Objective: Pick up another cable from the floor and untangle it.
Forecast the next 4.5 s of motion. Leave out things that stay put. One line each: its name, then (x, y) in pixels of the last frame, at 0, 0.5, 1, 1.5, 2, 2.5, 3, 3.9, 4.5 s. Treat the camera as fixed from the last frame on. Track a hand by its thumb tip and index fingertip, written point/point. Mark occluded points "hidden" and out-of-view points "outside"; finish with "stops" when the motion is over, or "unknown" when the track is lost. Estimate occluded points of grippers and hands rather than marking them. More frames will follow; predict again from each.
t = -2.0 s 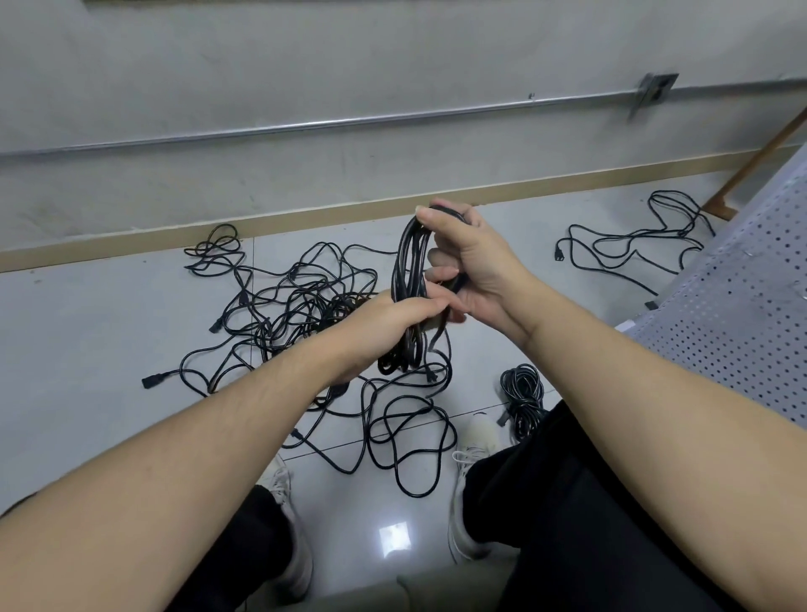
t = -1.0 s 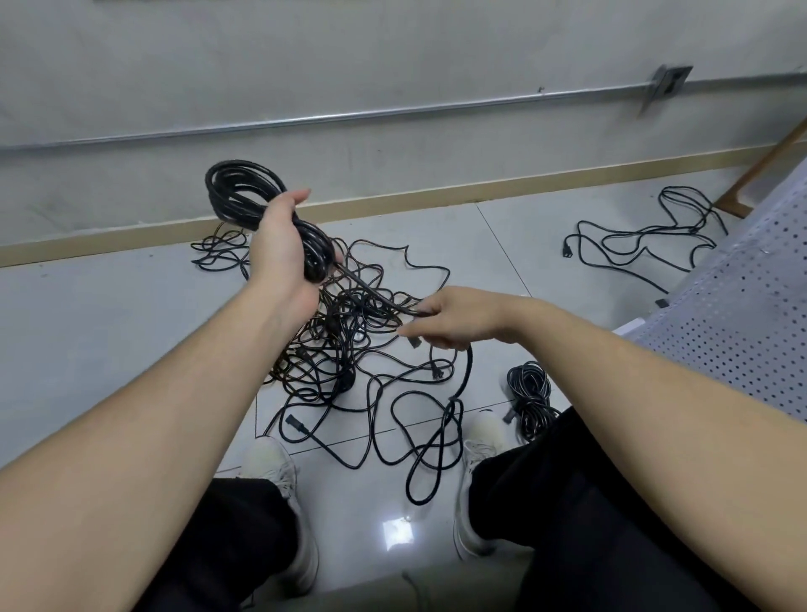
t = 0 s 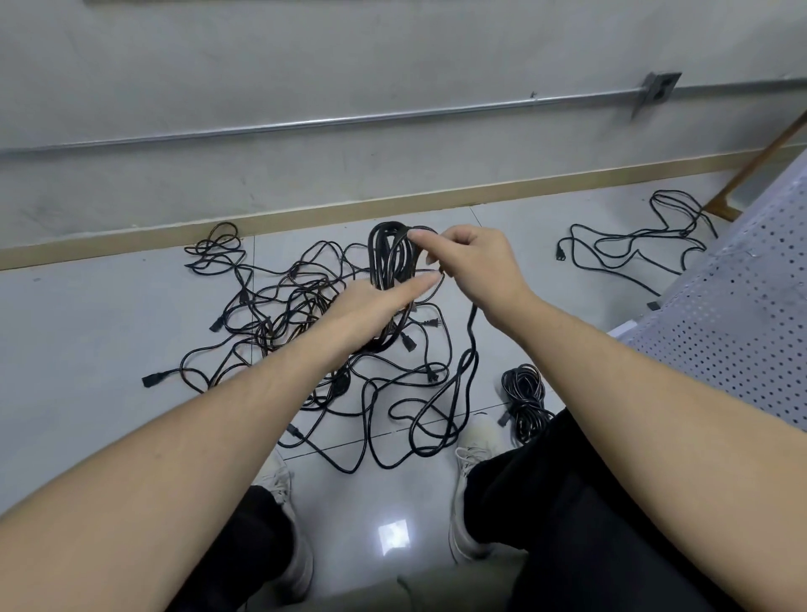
long black power cable: (391, 270) (362, 262) (385, 260) (402, 261) (397, 270) (297, 240) (262, 235) (252, 224) (394, 278)
left hand: (430, 265)/(415, 309) (376, 282)/(387, 308) (412, 280)/(424, 300) (444, 289)/(465, 302) (442, 305)/(449, 306) (343, 230)/(356, 227) (303, 224)/(323, 212) (297, 222)/(295, 233) (449, 264)/(444, 304)
right hand: (410, 231)/(432, 260) (414, 286)/(427, 303) (432, 219)/(441, 224) (424, 210)/(407, 236) (421, 207)/(418, 253) (399, 283)/(414, 352) (397, 315)/(435, 338) (429, 278)/(441, 306) (440, 223)/(438, 243)

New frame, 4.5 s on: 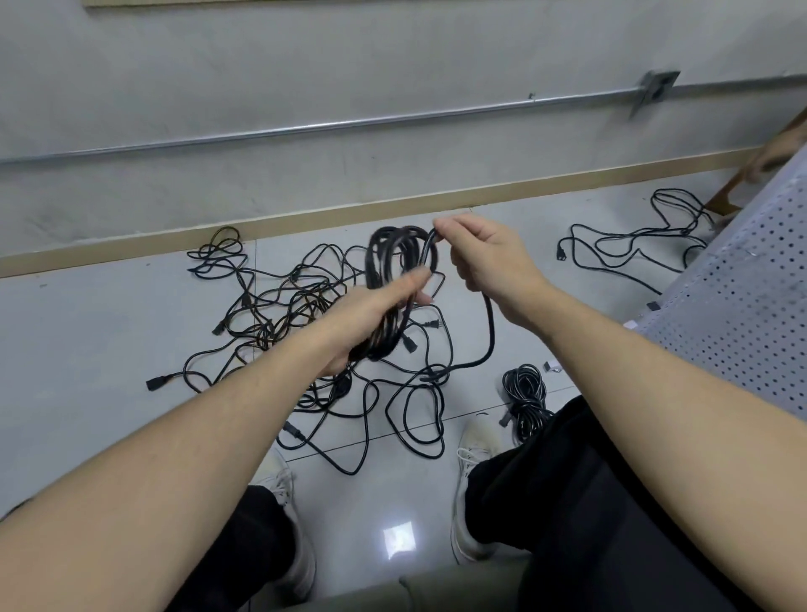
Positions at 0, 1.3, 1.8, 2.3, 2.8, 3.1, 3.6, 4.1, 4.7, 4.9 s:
long black power cable: (391, 278) (386, 263) (319, 252) (244, 231) (354, 259) (384, 281) (372, 280) (392, 280) (408, 282) (410, 285)
left hand: (444, 263)/(442, 303) (418, 282)/(427, 295) (315, 214)/(338, 234) (290, 229)/(289, 237) (386, 239)/(384, 294) (417, 298)/(403, 318) (386, 294)/(384, 312) (431, 307)/(411, 321) (446, 312)/(431, 332) (444, 312)/(431, 329)
right hand: (436, 223)/(435, 243) (418, 209)/(385, 263) (354, 338)/(368, 344) (405, 303)/(430, 311) (411, 236)/(411, 246) (404, 248)/(414, 258) (397, 249)/(394, 245) (409, 209)/(418, 229) (424, 201)/(429, 231) (425, 205)/(429, 233)

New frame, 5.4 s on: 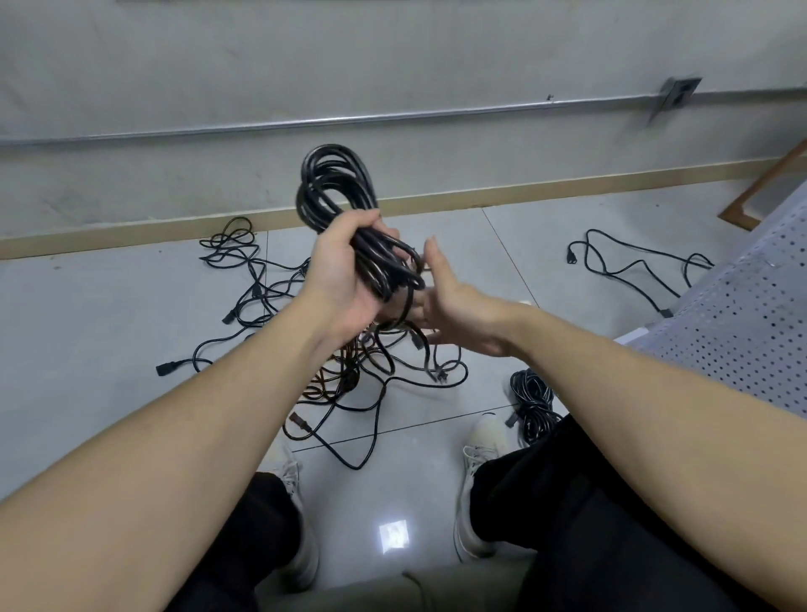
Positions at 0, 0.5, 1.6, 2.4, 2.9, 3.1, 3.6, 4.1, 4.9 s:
long black power cable: (363, 233) (306, 213) (390, 258) (382, 245) (359, 234) (331, 226) (386, 266) (411, 272) (398, 272)
left hand: (383, 215)/(381, 235) (352, 226)/(352, 235) (431, 264)/(419, 287) (411, 261)/(386, 283) (395, 242)/(372, 272) (366, 227)/(348, 256) (428, 288)/(403, 302) (419, 305)/(409, 326) (420, 304)/(411, 328)
right hand: (420, 238)/(372, 319) (398, 335)/(422, 338) (416, 238)/(445, 285) (451, 262)/(427, 240) (410, 290)/(435, 304) (410, 282)/(415, 322) (482, 199)/(463, 210) (461, 216)/(447, 212) (450, 226)/(424, 276)

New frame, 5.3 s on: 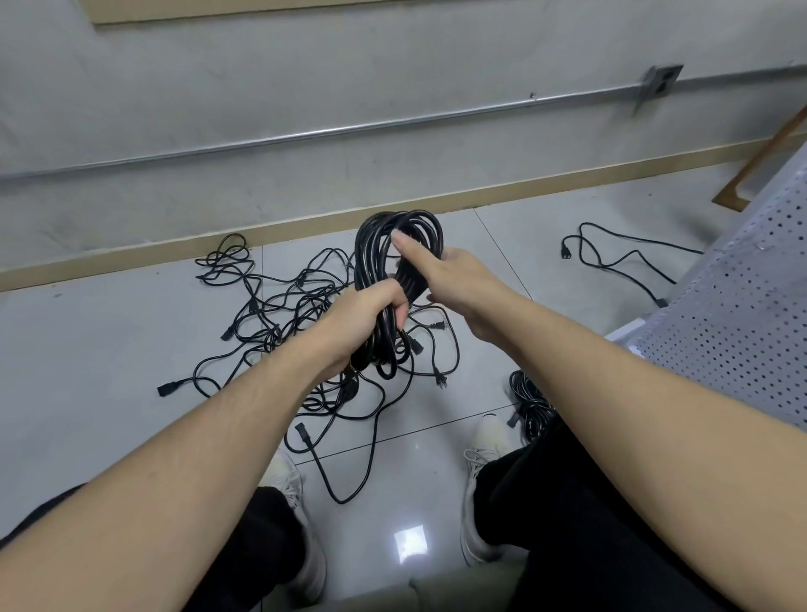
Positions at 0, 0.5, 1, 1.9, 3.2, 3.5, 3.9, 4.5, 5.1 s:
long black power cable: (378, 275) (360, 267) (295, 255) (365, 274) (399, 294) (399, 290) (345, 251) (257, 239) (372, 282)
left hand: (404, 306)/(396, 329) (374, 257)/(366, 277) (300, 234)/(299, 245) (393, 244)/(389, 289) (432, 325)/(417, 346) (432, 323)/(416, 341) (371, 248)/(368, 266) (309, 238)/(304, 248) (414, 268)/(404, 315)
right hand: (390, 232)/(400, 281) (404, 236)/(377, 290) (364, 366)/(397, 362) (390, 283)/(401, 302) (404, 221)/(413, 212) (415, 208)/(415, 217) (388, 260)/(386, 323) (396, 308)/(407, 317) (391, 307)/(450, 287)

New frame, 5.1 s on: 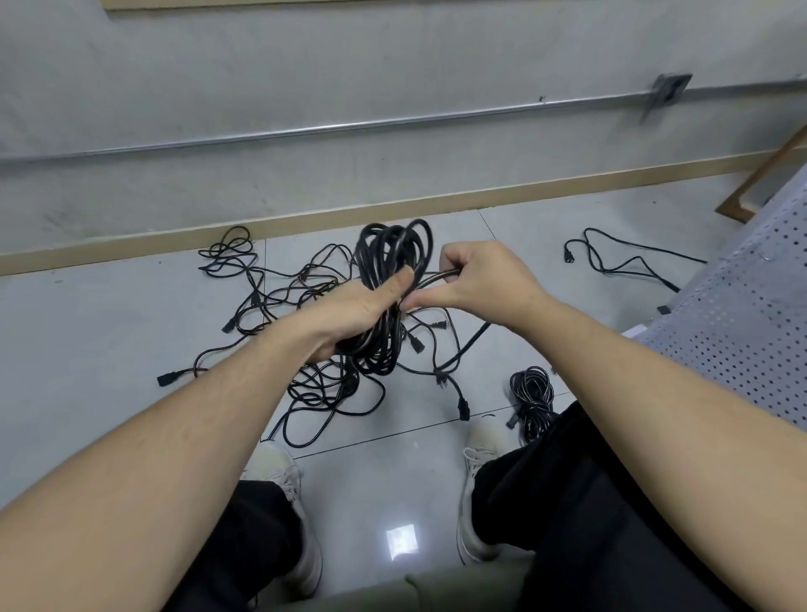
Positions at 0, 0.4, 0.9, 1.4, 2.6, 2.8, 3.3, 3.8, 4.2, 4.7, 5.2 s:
long black power cable: (383, 278) (396, 301) (408, 302) (413, 283) (433, 357) (424, 343) (374, 265) (368, 318) (414, 359) (404, 292) (365, 286)
left hand: (427, 265)/(413, 312) (421, 339)/(409, 341) (428, 341)/(420, 346) (434, 306)/(428, 287) (405, 390)/(398, 372) (409, 371)/(402, 354) (383, 296)/(373, 248) (343, 328)/(343, 303) (413, 399)/(414, 321) (416, 300)/(402, 253) (360, 280)/(341, 265)
right hand: (402, 303)/(460, 285) (438, 265)/(439, 248) (433, 236)/(432, 244) (423, 230)/(444, 222) (439, 246)/(448, 263) (447, 252)/(448, 271) (403, 313)/(413, 339) (382, 305)/(385, 308) (411, 301)/(419, 297) (447, 317)/(456, 335) (386, 328)/(392, 326)

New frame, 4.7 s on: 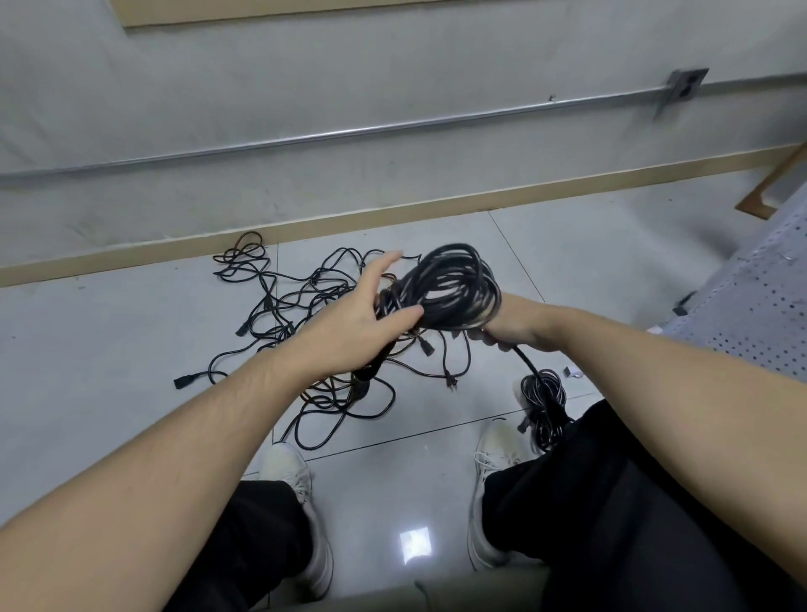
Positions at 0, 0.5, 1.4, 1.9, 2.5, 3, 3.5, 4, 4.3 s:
long black power cable: (410, 297) (371, 290) (427, 348) (396, 291) (397, 289) (413, 304) (415, 311) (407, 306) (385, 295)
left hand: (420, 304)/(407, 258) (366, 285)/(348, 270) (427, 317)/(427, 320) (370, 261)/(389, 248) (376, 263)/(388, 251) (390, 278)/(409, 265) (419, 289)/(424, 286) (402, 279)/(407, 294) (370, 269)/(375, 274)
right hand: (453, 321)/(463, 338) (392, 333)/(398, 331) (446, 324)/(453, 328) (437, 298)/(429, 307) (409, 262)/(426, 259) (426, 267)/(423, 269) (412, 243)/(401, 262) (409, 243)/(423, 271) (399, 290)/(414, 275)

